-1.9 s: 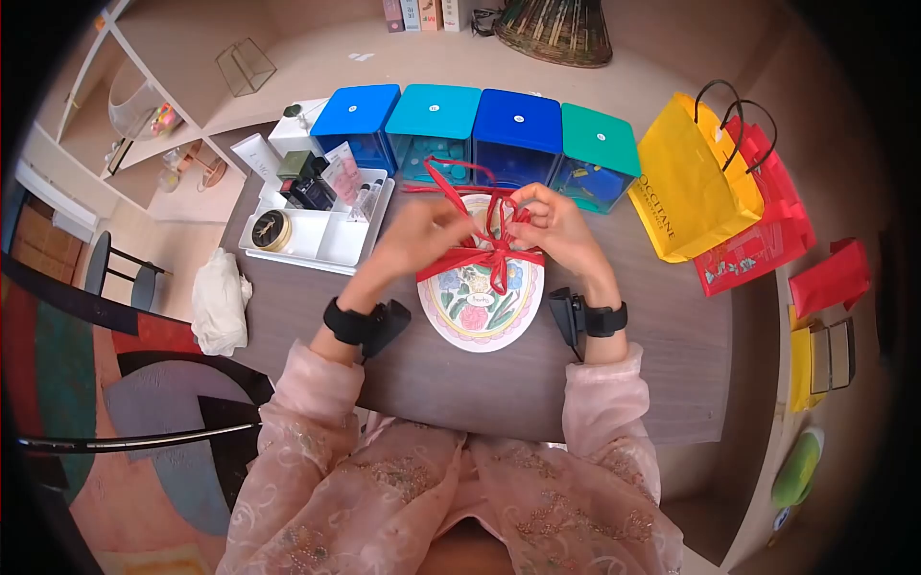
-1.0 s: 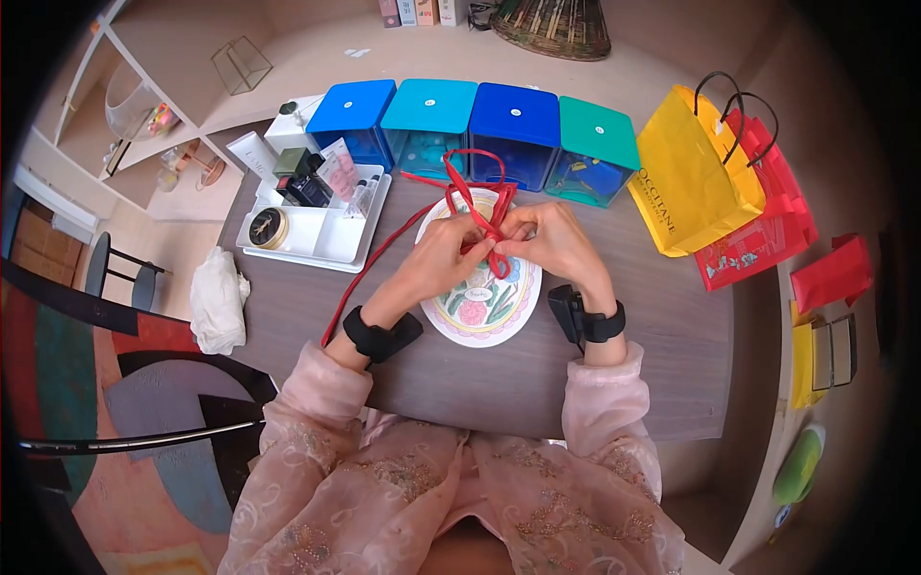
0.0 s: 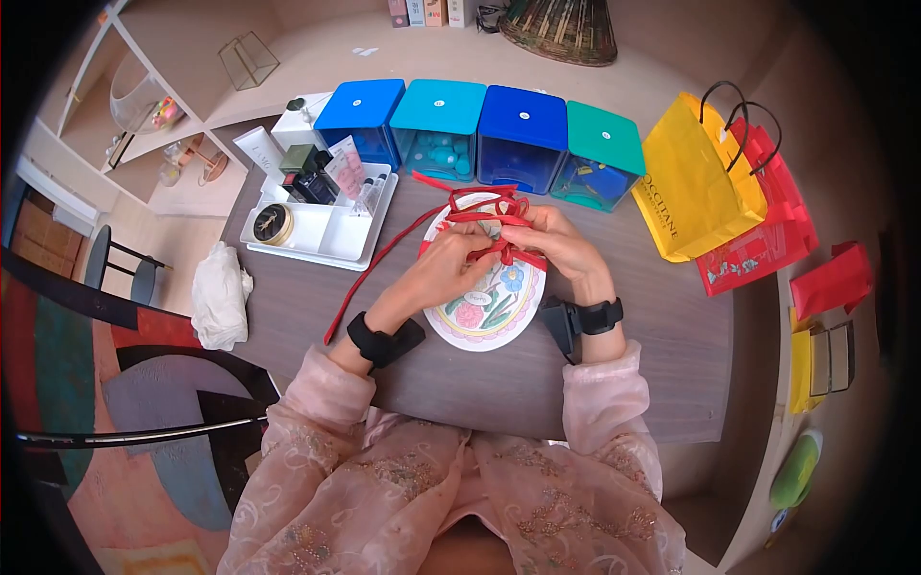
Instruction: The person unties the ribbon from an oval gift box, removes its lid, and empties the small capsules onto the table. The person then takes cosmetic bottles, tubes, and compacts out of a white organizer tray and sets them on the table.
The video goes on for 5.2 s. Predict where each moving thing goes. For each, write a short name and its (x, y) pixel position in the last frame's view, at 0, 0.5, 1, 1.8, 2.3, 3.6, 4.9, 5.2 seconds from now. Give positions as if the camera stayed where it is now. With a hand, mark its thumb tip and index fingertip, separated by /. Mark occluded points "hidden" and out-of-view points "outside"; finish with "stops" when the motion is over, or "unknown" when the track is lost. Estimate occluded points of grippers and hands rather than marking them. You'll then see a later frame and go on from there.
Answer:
red ribbon: (501, 244) (503, 248) (492, 241) (388, 272) (385, 275) (412, 264) (726, 359) (688, 331)
oval floral box lid: (482, 275) (482, 275) (482, 275) (482, 275) (482, 275) (497, 270) (450, 251) (463, 264)
oval pink gift box base: hidden hidden hidden hidden hidden (495, 292) (448, 292) (461, 300)
left hand: (496, 259)/(493, 253) (490, 244)/(484, 250) (475, 246)/(475, 242) (259, 235)/(266, 224) (241, 277)/(243, 269) (457, 301)/(449, 275) (394, 272)/(389, 246) (408, 279)/(404, 253)
right hand: (500, 233)/(488, 224) (606, 168)/(611, 137) (540, 244)/(549, 222) (658, 225)/(655, 209) (712, 267)/(714, 254) (557, 265)/(560, 263) (847, 356)/(847, 345) (717, 284)/(715, 269)

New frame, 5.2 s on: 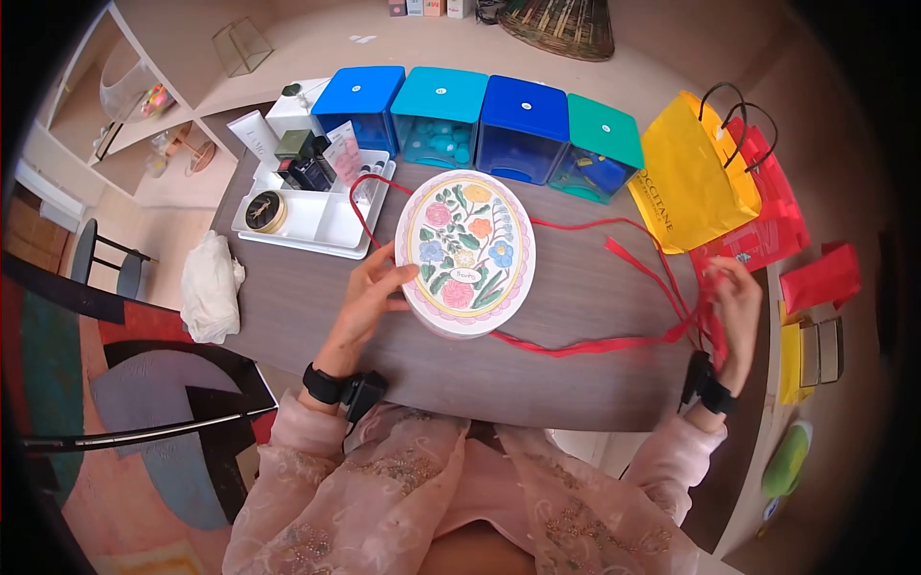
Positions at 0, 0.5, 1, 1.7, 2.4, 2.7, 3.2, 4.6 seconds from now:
red ribbon: (688, 319) (647, 313) (647, 312) (616, 285) (670, 291) (666, 288) (625, 351) (625, 351)
oval floral box lid: (465, 252) (404, 204) (406, 208) (433, 228) (458, 246) (457, 248) (468, 254) (473, 248)
oval pink gift box base: (465, 287) (421, 284) (420, 289) (437, 303) (455, 294) (455, 280) (467, 273) hidden
left hand: (413, 266)/(405, 240) (345, 232)/(353, 214) (345, 237)/(356, 220) (375, 249)/(381, 232) (409, 264)/(401, 239) (411, 267)/(407, 241) (421, 273)/(419, 254) (406, 263)/(412, 241)
right hand: (714, 275)/(712, 261) (484, 304)/(494, 287) (549, 273)/(556, 272) (628, 243)/(634, 248) (565, 242)/(571, 217) (583, 240)/(586, 227) (521, 241)/(522, 249) (531, 246)/(528, 247)

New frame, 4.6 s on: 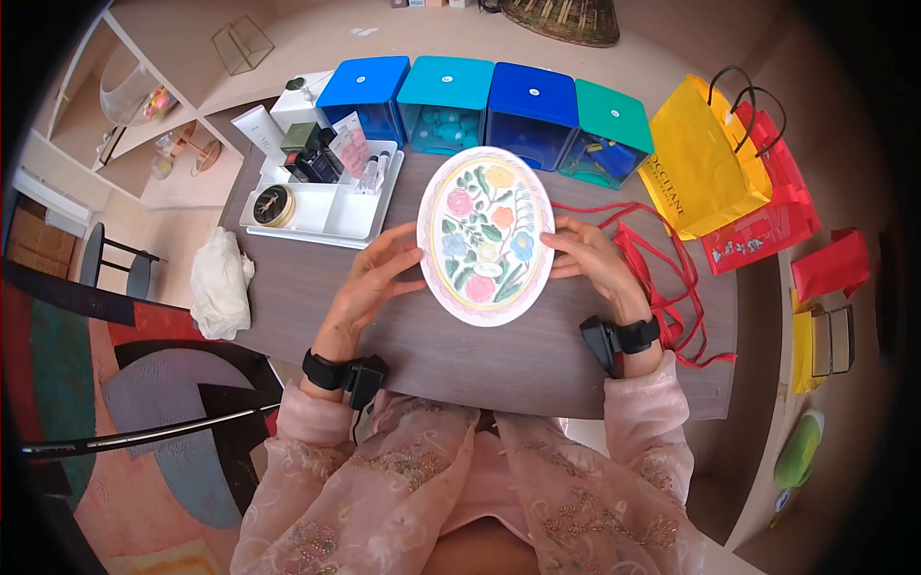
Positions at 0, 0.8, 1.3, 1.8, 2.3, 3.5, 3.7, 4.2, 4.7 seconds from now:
oval floral box lid: (485, 236) (611, 256) (644, 249) (655, 271) (655, 258) stops
turquoise capsules: hidden (497, 256) (497, 256) (497, 256) (492, 254) (505, 213) (509, 200) stops
green capsule: hidden (490, 217) (490, 217) (490, 217) (490, 217) (490, 217) (487, 219) (516, 185) (566, 195)
left hand: (417, 252)/(423, 230) (428, 255)/(419, 227) (432, 259)/(420, 226) (431, 268)/(424, 228) (418, 236)/(418, 220) (429, 213)/(432, 197) stops
right hand: (543, 232)/(541, 233) (665, 304)/(676, 273) (681, 293)/(679, 281) (685, 294)/(680, 283) (502, 271)/(504, 249) (524, 209)/(517, 192) (501, 233)/(487, 211) (525, 200)/(518, 175) (576, 206)/(569, 188)

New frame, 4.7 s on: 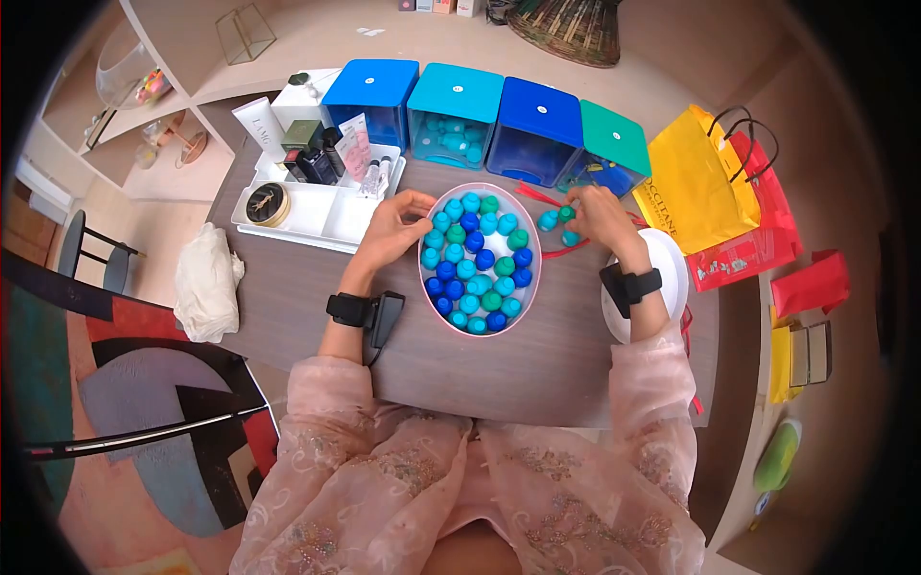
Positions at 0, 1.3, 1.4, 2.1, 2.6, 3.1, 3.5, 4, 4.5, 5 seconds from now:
dark blue capsules: (481, 252) (495, 226) (513, 191) stops
turquoise capsules: (498, 223) (498, 223) (498, 223) (498, 223) (489, 224) (490, 223) (499, 205) (535, 188) stops
right hand: (575, 223)/(570, 206) (501, 218)/(500, 207) (524, 190)/(526, 180) (513, 198)/(510, 184) (501, 219)/(491, 212) (504, 226)/(492, 213) (516, 204)/(509, 192) (540, 186)/(540, 174) (493, 198)/(494, 185) (470, 226)/(472, 191)

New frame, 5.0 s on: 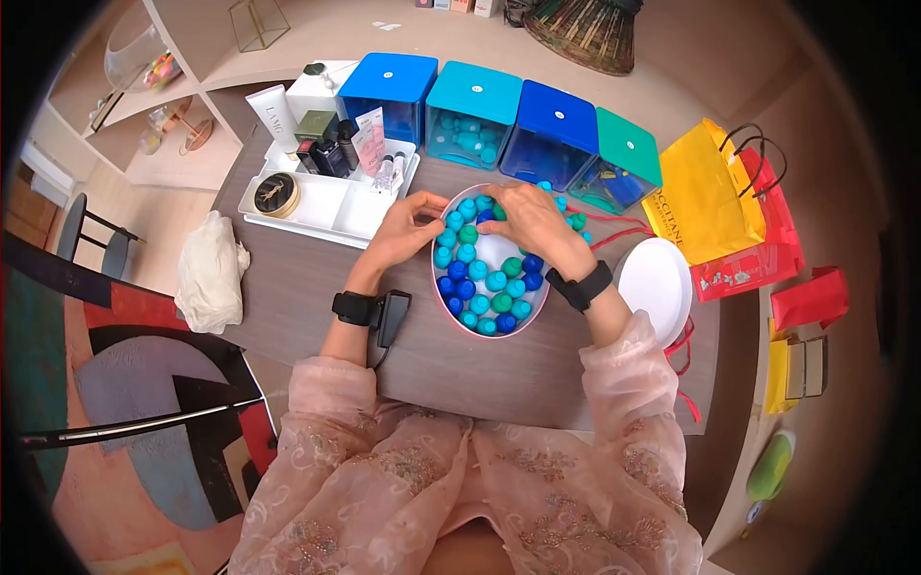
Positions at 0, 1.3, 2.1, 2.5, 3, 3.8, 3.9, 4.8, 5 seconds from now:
green capsule: (498, 211) hidden hidden hidden hidden hidden hidden (501, 185) (501, 185)
turquoise capsule: (484, 203) (483, 209) (488, 223) (493, 234) (501, 214) (496, 169) (494, 170) (473, 173) (473, 173)
dark blue capsule: (485, 218) (485, 218) (485, 218) (485, 218) (485, 218) (485, 218) (485, 218) (485, 218) (492, 260)
right hand: (484, 227)/(487, 192) (494, 216)/(489, 203) (504, 223)/(499, 217) (505, 230)/(487, 218) (511, 227)/(496, 209) (491, 185)/(497, 175) (490, 184)/(497, 175) (507, 272)/(490, 246) (503, 271)/(490, 250)

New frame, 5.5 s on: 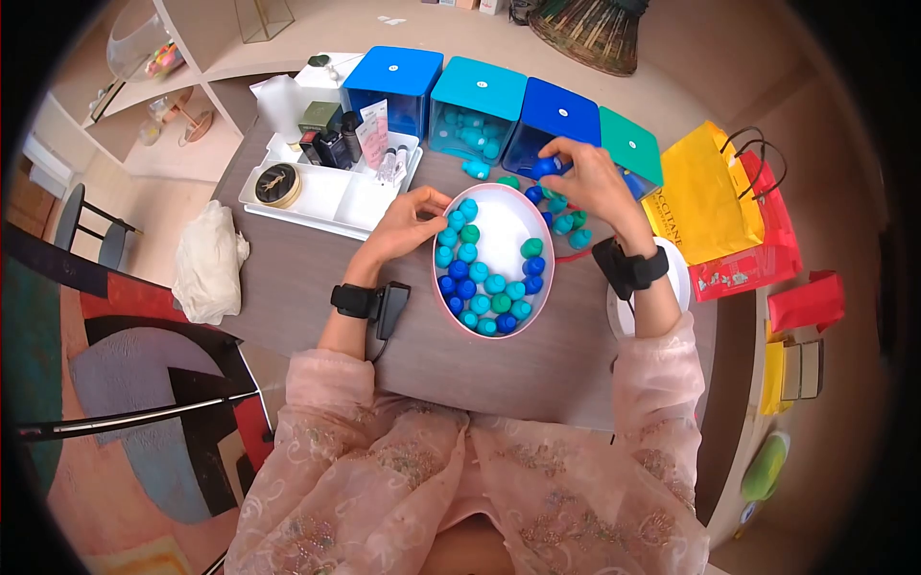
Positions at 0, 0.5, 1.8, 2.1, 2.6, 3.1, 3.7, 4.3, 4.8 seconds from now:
dark blue capsule: (547, 167) (532, 184) (532, 192) stops
turquoise capsules: (486, 277) (486, 277) (484, 273) (486, 275) (518, 165) (485, 184) stops
right hand: (549, 181)/(547, 157) (532, 194)/(529, 173) (494, 281)/(483, 257) (489, 272)/(480, 257) (529, 159)/(525, 146) (491, 177)/(488, 168) (486, 210)/(483, 195) (469, 265)/(468, 249) (468, 266)/(463, 252)

